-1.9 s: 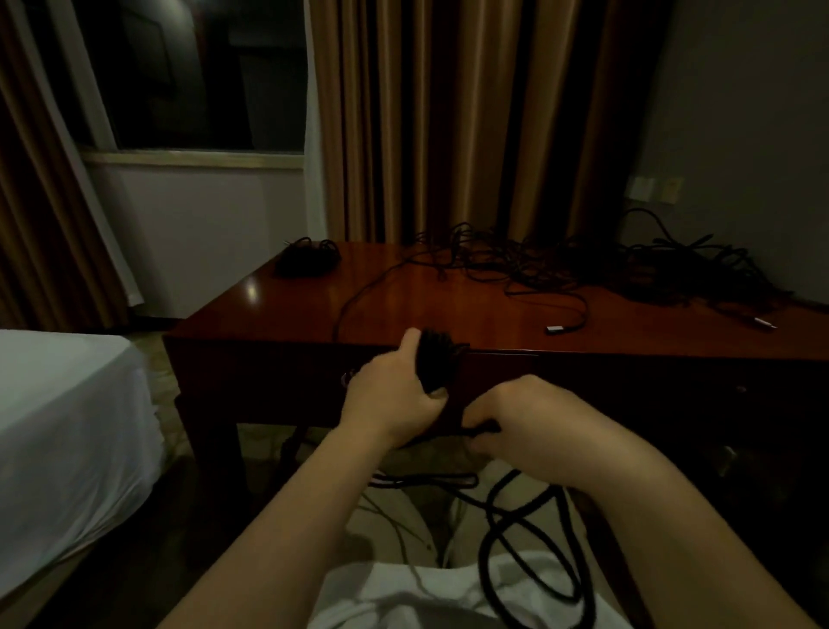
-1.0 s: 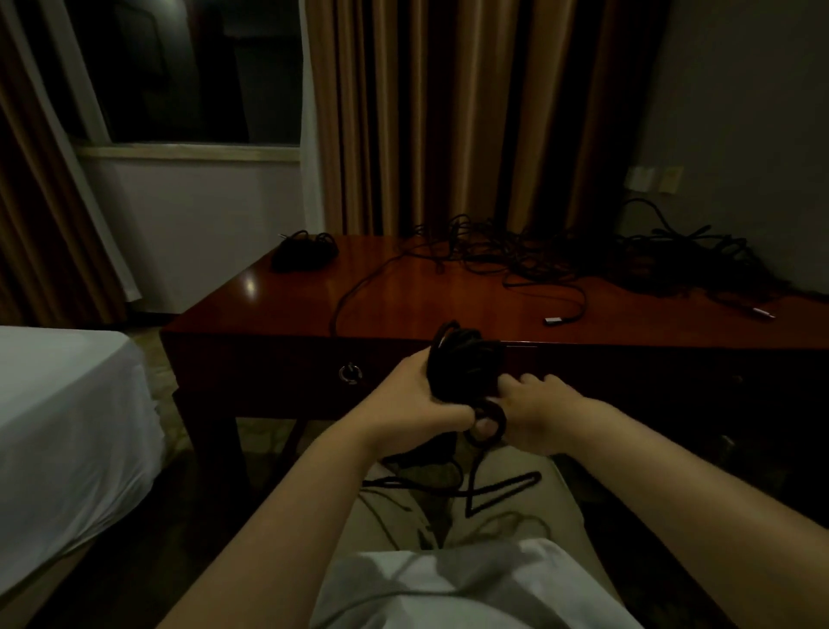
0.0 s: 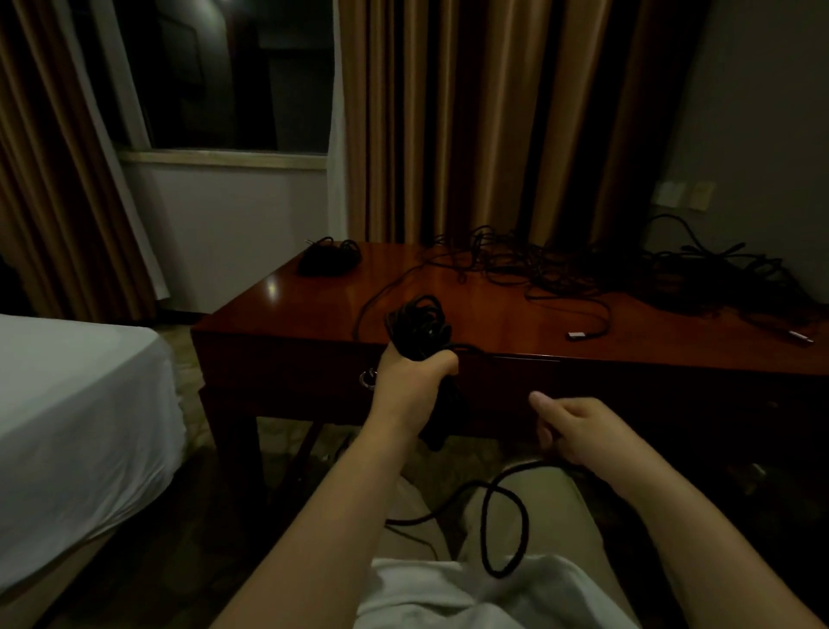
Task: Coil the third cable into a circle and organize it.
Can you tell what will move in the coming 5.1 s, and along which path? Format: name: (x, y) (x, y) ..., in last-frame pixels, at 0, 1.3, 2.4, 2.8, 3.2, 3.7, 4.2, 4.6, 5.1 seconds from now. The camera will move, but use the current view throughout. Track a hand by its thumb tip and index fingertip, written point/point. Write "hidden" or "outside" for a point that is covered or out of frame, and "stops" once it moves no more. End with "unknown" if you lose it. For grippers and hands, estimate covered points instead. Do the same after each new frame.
thick black cable coil: (422, 340) (407, 354) (411, 329) (449, 327) (471, 399) (476, 411) (470, 342) (482, 342) (462, 327)
left hand: (451, 360)/(440, 352) (428, 332)/(424, 317) (415, 302)/(434, 303) (452, 346)/(436, 302) (513, 432)/(483, 368) (476, 446)/(476, 381) (475, 369)/(467, 301) (505, 369)/(474, 319) (504, 349)/(472, 307)
right hand: (523, 393)/(531, 439) (471, 413)/(453, 428) (458, 421)/(447, 421) (466, 451)/(445, 443) (495, 438)/(497, 459) (507, 467)/(479, 444) (501, 374)/(489, 395) (506, 379)/(510, 362) (488, 385)/(478, 349)

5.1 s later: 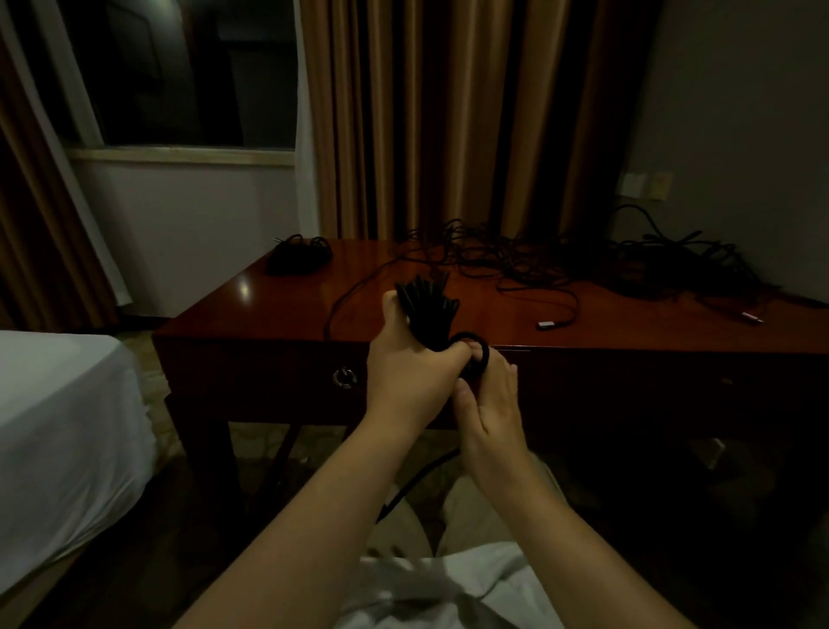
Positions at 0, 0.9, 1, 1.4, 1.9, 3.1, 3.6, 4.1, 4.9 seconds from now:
thick black cable coil: (429, 320) (346, 267) (342, 259) (453, 328) (432, 333) (419, 320) (418, 351) (409, 376) (347, 299)
left hand: (472, 340)/(438, 299) (383, 282)/(338, 244) (381, 274)/(338, 237) (471, 356)/(446, 319) (466, 352)/(454, 314) (431, 357)/(411, 298) (438, 380)/(428, 335) (423, 366)/(461, 338) (351, 263)/(355, 249)
right hand: (456, 377)/(447, 341) (507, 361)/(495, 384) (548, 311)/(540, 340) (592, 214)/(585, 219) (486, 364)/(497, 305) (495, 392)/(504, 431) (519, 301)/(518, 334) (447, 338)/(468, 411) (431, 394)/(428, 420)

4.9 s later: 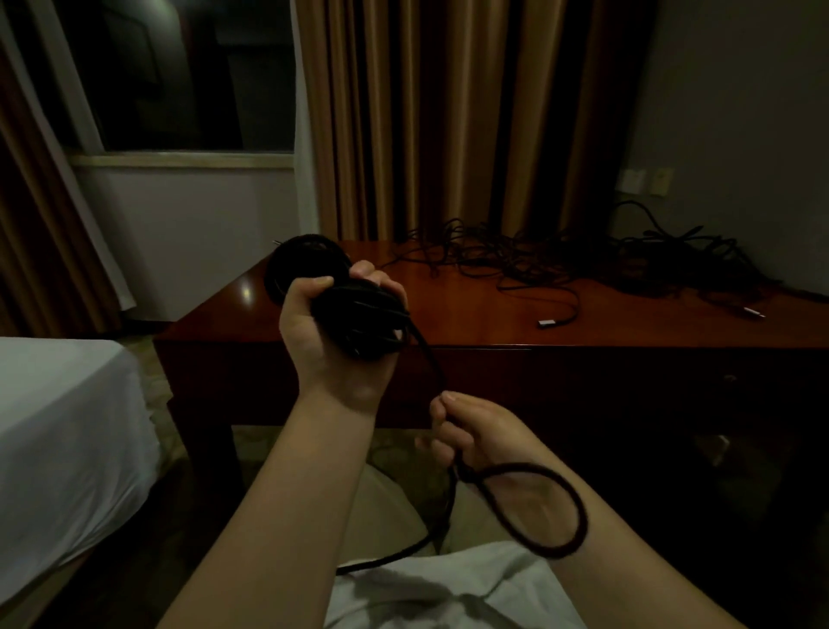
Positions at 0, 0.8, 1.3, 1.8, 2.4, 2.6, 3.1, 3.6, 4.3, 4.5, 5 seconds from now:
thick black cable coil: (345, 301) (439, 397) (450, 380) (457, 345) (459, 348) (465, 360) (471, 380) (462, 386) (375, 345) (397, 319) (439, 300)
left hand: (348, 265)/(353, 251) (459, 425)/(452, 354) (446, 409)/(424, 344) (461, 366)/(448, 370) (447, 376)/(431, 328) (450, 383)/(435, 332) (446, 402)/(438, 333) (431, 396)/(434, 327) (366, 371)/(349, 336) (399, 348)/(375, 312) (421, 326)/(404, 259)
right hand: (431, 395)/(428, 421) (461, 414)/(466, 457) (436, 407)/(434, 439) (480, 379)/(455, 394) (463, 347)/(460, 347) (470, 352)/(468, 362) (486, 340)/(489, 388) (478, 368)/(480, 408) (471, 505)/(459, 490) (506, 457)/(486, 420) (537, 373)/(520, 366)

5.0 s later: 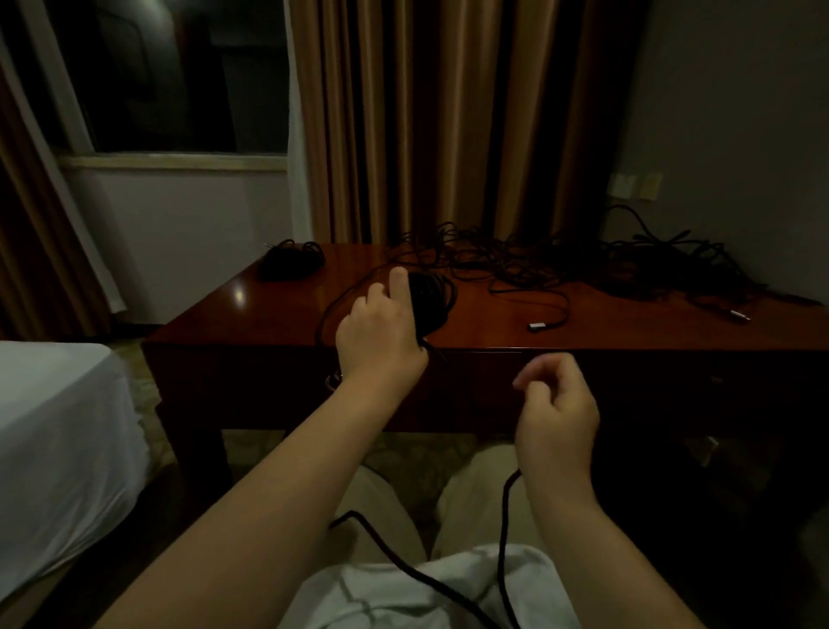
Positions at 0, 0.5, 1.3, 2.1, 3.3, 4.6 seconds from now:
thick black cable coil: (429, 303) (415, 351) (384, 363) (394, 365) (376, 351) (392, 368)
left hand: (411, 330)/(393, 263) (406, 380)/(410, 327) (413, 388)/(424, 366) (417, 391)/(402, 348) (399, 373)/(363, 338) (405, 404)/(404, 352)
right hand: (525, 376)/(508, 369) (475, 365)/(503, 379) (514, 343)/(477, 372) (503, 339)/(495, 384) (496, 395)/(515, 339) (610, 377)/(557, 362)

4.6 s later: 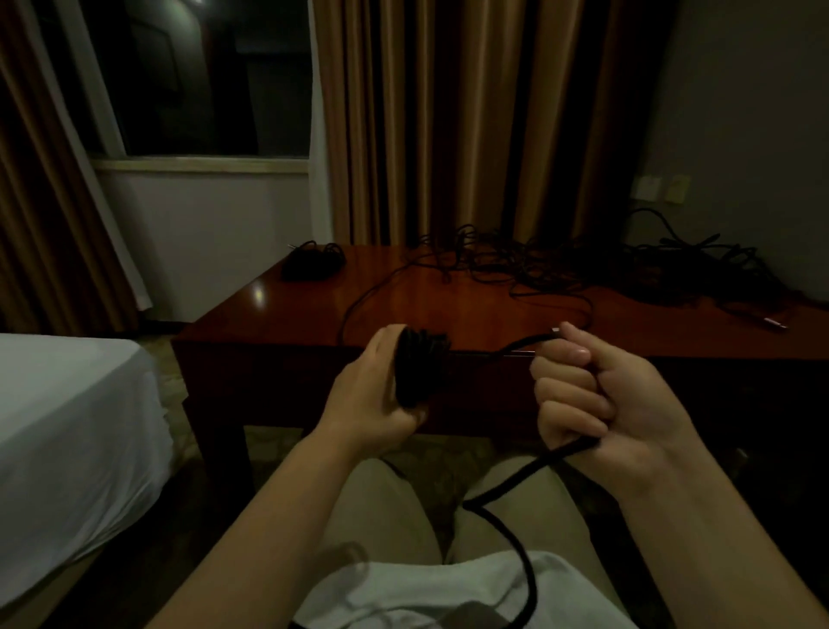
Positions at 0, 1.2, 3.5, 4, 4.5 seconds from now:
thick black cable coil: (420, 368) (411, 396) (440, 348) (384, 303) (369, 282)
left hand: (431, 405)/(430, 353) (425, 396)/(440, 335) (483, 358)/(456, 327) (387, 269)/(389, 273) (366, 246)/(377, 242)
right hand: (643, 382)/(591, 366) (484, 388)/(477, 421) (527, 316)/(503, 306) (380, 436)/(377, 396) (478, 364)/(454, 380)

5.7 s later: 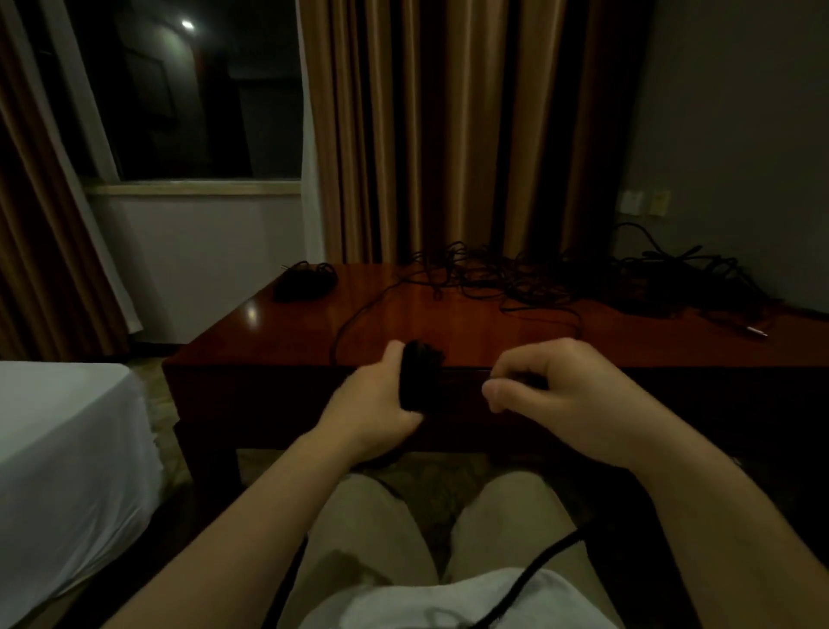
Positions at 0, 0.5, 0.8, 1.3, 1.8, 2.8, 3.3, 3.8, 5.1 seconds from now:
thick black cable coil: (418, 377) (463, 477) (439, 420) (420, 412) (335, 317) (457, 461) (398, 368) (442, 393) (477, 445)
left hand: (420, 403)/(412, 363) (502, 466)/(509, 423) (461, 403)/(481, 389) (424, 385)/(449, 381) (336, 291)/(341, 287) (496, 430)/(473, 387) (416, 391)/(395, 351) (463, 383)/(480, 339) (511, 438)/(505, 396)
right hand: (473, 378)/(483, 409) (514, 331)/(521, 366) (491, 394)/(471, 431) (445, 426)/(469, 485) (537, 384)/(518, 382) (483, 424)/(498, 449) (514, 394)/(498, 411) (460, 365)/(443, 365) (453, 341)/(453, 348)

